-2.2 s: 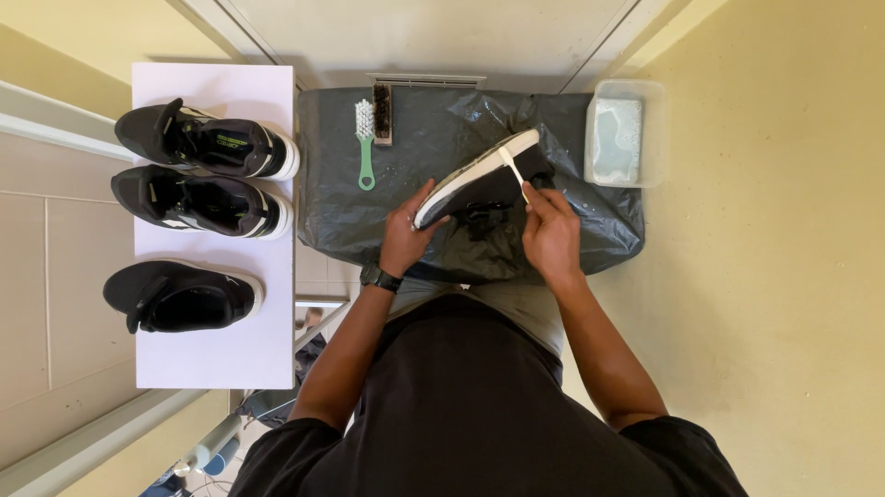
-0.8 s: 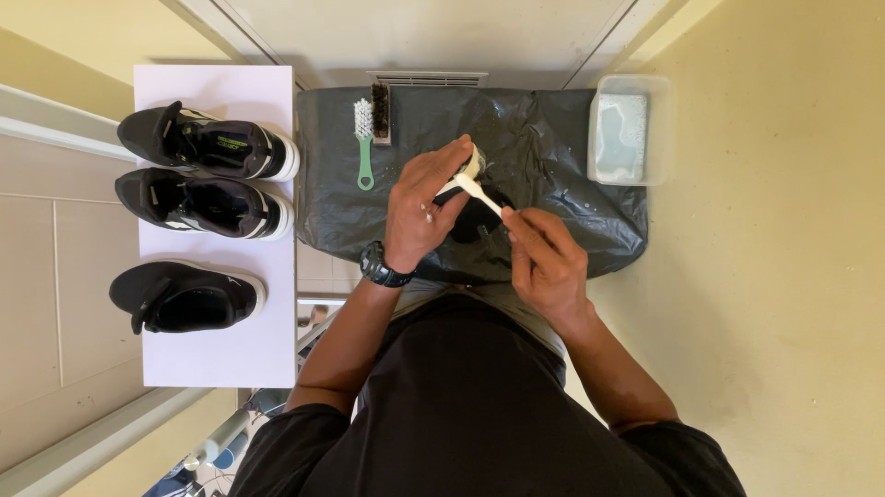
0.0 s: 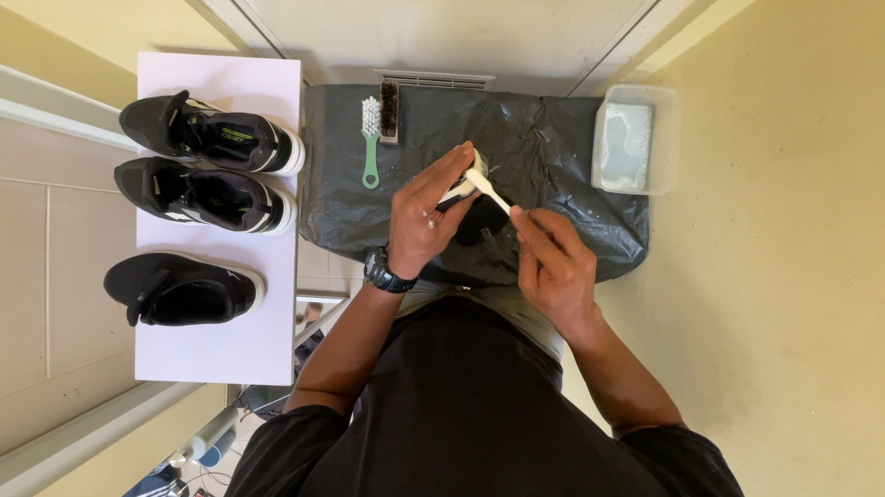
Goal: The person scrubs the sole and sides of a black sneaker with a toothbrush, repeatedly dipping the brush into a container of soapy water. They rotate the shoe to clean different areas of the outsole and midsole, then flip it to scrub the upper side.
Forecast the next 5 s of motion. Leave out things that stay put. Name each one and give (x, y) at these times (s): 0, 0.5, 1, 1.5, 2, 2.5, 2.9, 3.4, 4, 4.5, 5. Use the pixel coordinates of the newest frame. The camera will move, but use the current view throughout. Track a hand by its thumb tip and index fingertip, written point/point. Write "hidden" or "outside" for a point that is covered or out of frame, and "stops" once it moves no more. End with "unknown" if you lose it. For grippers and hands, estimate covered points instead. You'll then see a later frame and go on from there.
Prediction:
black sneaker with white sole: (476, 196) (475, 195) (481, 185) (483, 195) (462, 185) (474, 196) (456, 183) (466, 191) (477, 196) (457, 181) (466, 194)
white and yellow toothbrush: (498, 200) (514, 184) (489, 213) (508, 183) (505, 200) (487, 191) (503, 218) (494, 192) (490, 185) (504, 210) (494, 201)
left hand: (482, 189)/(472, 149) (485, 191)/(472, 150) (492, 186)/(480, 144) (483, 190)/(472, 143) (498, 214)/(459, 149) (507, 230)/(478, 168) (490, 215)/(454, 149) (498, 225)/(463, 156) (511, 232)/(483, 164) (491, 213)/(456, 146) (499, 225)/(466, 158)
right hand: (528, 229)/(515, 209) (539, 212)/(526, 194) (518, 234)/(501, 221) (532, 213)/(521, 193) (527, 232)/(519, 211) (515, 220)/(501, 200) (529, 247)/(515, 228) (520, 224)/(505, 204) (517, 216)/(502, 196) (530, 241)/(515, 221) (522, 232)/(507, 211)

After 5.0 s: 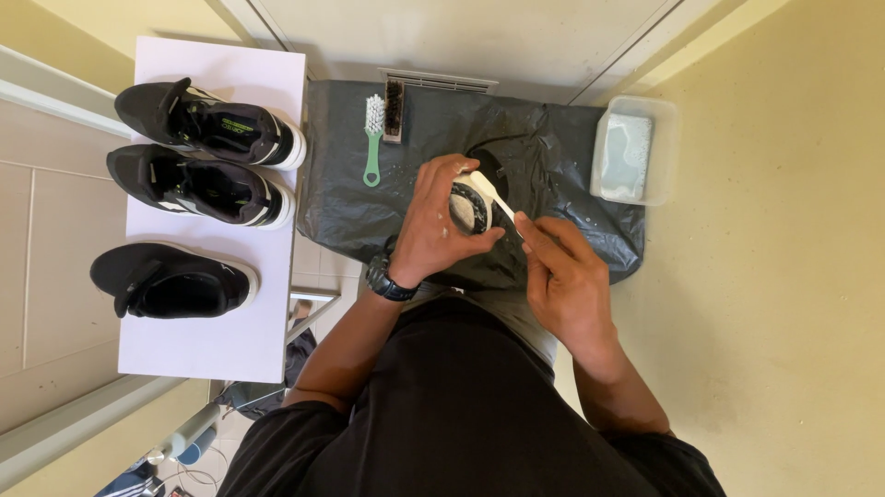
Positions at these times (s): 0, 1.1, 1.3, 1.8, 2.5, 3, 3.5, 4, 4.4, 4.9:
black sneaker with white sole: (474, 197) (469, 187) (486, 199) (468, 187) (462, 186) (460, 184) (480, 198) (455, 175) (456, 179) (446, 178)
white and yellow toothbrush: (503, 206) (511, 216) (502, 196) (510, 211) (505, 212) (509, 216) (499, 196) (626, 163) (623, 163) (676, 187)
left hand: (505, 230)/(476, 162) (504, 221)/(470, 150) (517, 234)/(492, 166) (501, 221)/(468, 151) (497, 218)/(463, 149) (496, 217)/(458, 149) (513, 231)/(483, 164) (485, 219)/(446, 146) (479, 212)/(441, 155) (464, 212)/(425, 154)
right hand: (530, 238)/(516, 217) (537, 248)/(522, 225) (527, 228)/(514, 206) (535, 243)/(520, 221) (531, 245)/(517, 224) (533, 248)/(519, 227) (524, 229)/(510, 207) (631, 205)/(634, 177) (635, 191)/(629, 170) (660, 226)/(681, 202)

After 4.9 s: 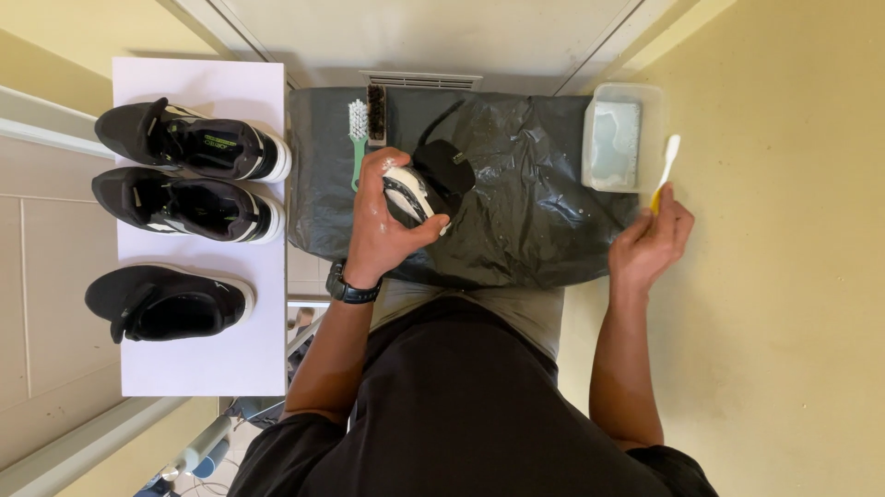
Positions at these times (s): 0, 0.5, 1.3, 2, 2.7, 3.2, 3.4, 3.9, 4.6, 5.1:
black sneaker with white sole: (429, 182) (425, 182) (425, 183) (446, 178) (444, 180) (441, 181) (442, 181) (436, 187) (436, 194) (436, 197)
white and yellow toothbrush: (665, 173) (621, 189) (582, 210) (472, 223) (503, 206) (458, 232) (445, 237) (486, 194) (473, 215) (492, 187)
left hand: (450, 215)/(405, 160) (443, 211)/(399, 156) (427, 224)/(391, 182) (455, 217)/(435, 183) (458, 226)/(431, 185) (449, 226)/(426, 188) (446, 226)/(425, 190) (441, 233)/(416, 197) (432, 246)/(410, 211) (428, 253)/(410, 223)
right hand: (651, 213)/(670, 188) (616, 226)/(626, 200) (577, 238)/(578, 212) (486, 246)/(478, 221) (513, 230)/(506, 210) (477, 252)/(466, 230) (467, 253)/(454, 231) (497, 220)/(489, 203) (490, 238)/(478, 221) (503, 210)/(496, 194)

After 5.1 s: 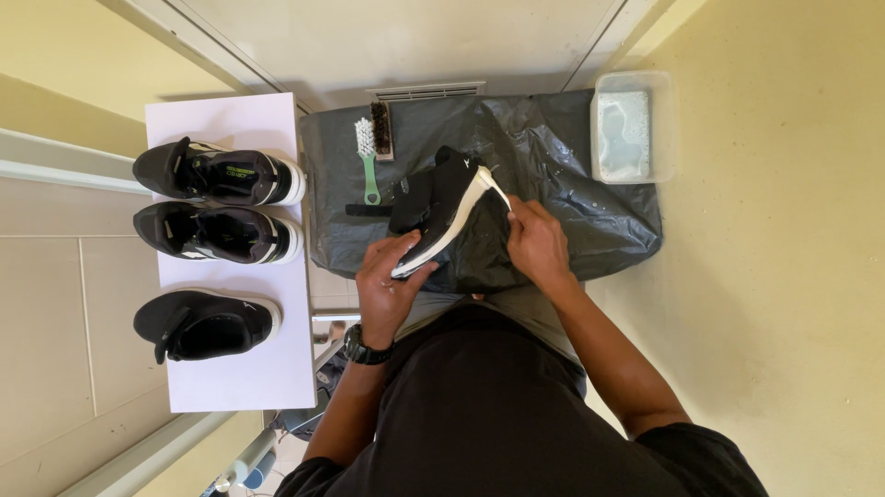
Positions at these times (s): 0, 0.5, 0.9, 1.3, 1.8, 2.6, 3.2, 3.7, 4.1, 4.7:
white and yellow toothbrush: (499, 192) (490, 204) (474, 227) (502, 182) (466, 233) (493, 185) (457, 238) (485, 203) (440, 261) (489, 197)
right hand: (512, 214)/(504, 199) (503, 226)/(496, 218) (492, 246)/(480, 229) (516, 202)/(505, 189) (480, 252)/(468, 235) (506, 207)/(497, 190) (474, 255)/(462, 240) (498, 225)/(489, 208) (462, 277)/(450, 259) (504, 219)/(495, 205)

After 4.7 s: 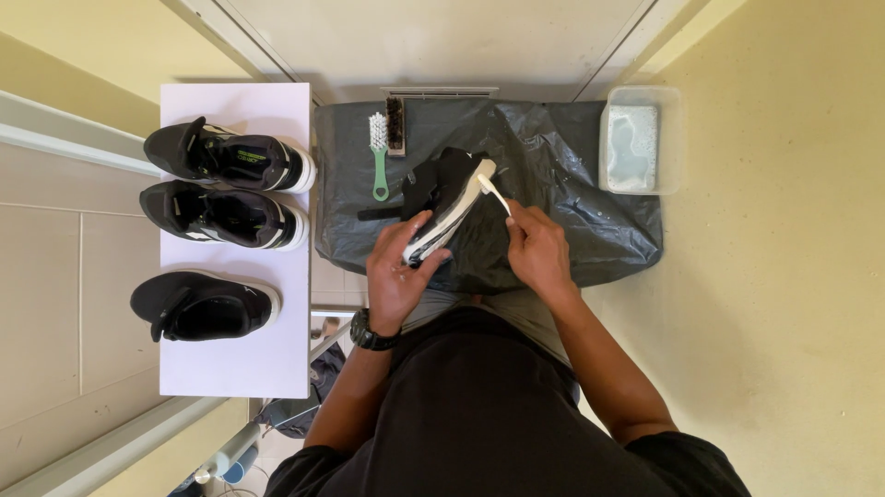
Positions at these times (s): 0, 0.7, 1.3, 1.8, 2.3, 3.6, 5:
white and yellow toothbrush: (498, 196) (484, 211) (500, 192) (456, 237) (487, 207) (496, 186) (470, 219)
left hand: (450, 252)/(423, 213) (464, 226)/(417, 171) (458, 229)/(413, 176) (452, 241)/(417, 190) (422, 272)/(404, 244) stops
right hand: (512, 219)/(503, 205) (502, 232)/(493, 211) (513, 215)/(505, 203) (481, 249)/(471, 232) (500, 226)/(492, 211) (510, 209)/(503, 194) (487, 235)/(481, 223)

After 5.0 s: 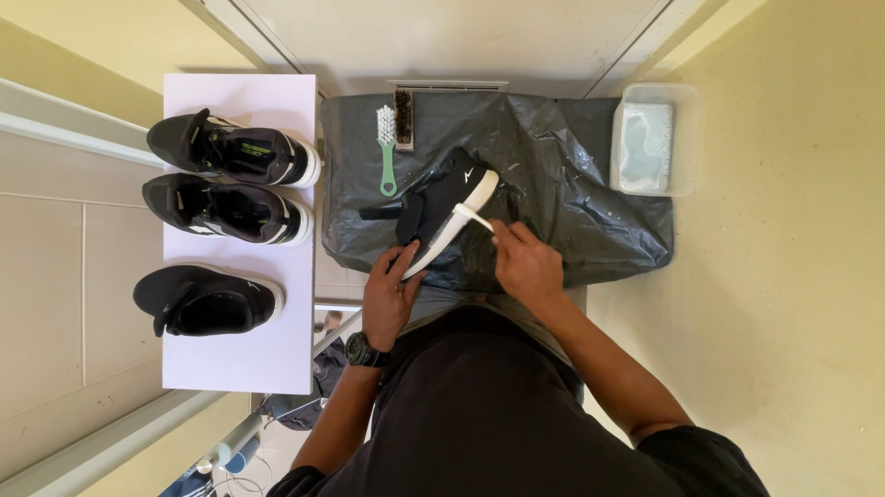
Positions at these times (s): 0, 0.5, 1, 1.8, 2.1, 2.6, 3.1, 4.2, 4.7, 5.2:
black sneaker with white sole: (447, 208) (446, 206) (445, 206) (444, 210) (440, 211) (444, 209) (447, 217) (479, 201) (476, 199) (465, 205)
white and yellow toothbrush: (480, 220) (508, 179) (464, 235) (511, 185) (506, 193) (441, 273) (495, 214) (508, 229) (518, 217) (521, 184)
left hand: (425, 274)/(417, 243) (422, 273)/(415, 243) (422, 272)/(415, 242) (417, 276)/(410, 246) (414, 277)/(397, 250) (419, 281)/(401, 256) (429, 285)/(411, 261) (496, 228)/(437, 188) (487, 230)/(424, 188) (468, 238)/(427, 201)
right hand: (496, 237)/(491, 224) (523, 200)/(517, 193) (482, 251)/(476, 238) (523, 206)/(519, 195) (519, 215)/(513, 198) (458, 286)/(450, 270) (509, 235)/(502, 221) (527, 255)/(520, 233) (531, 240)/(523, 219) (532, 204)/(527, 189)

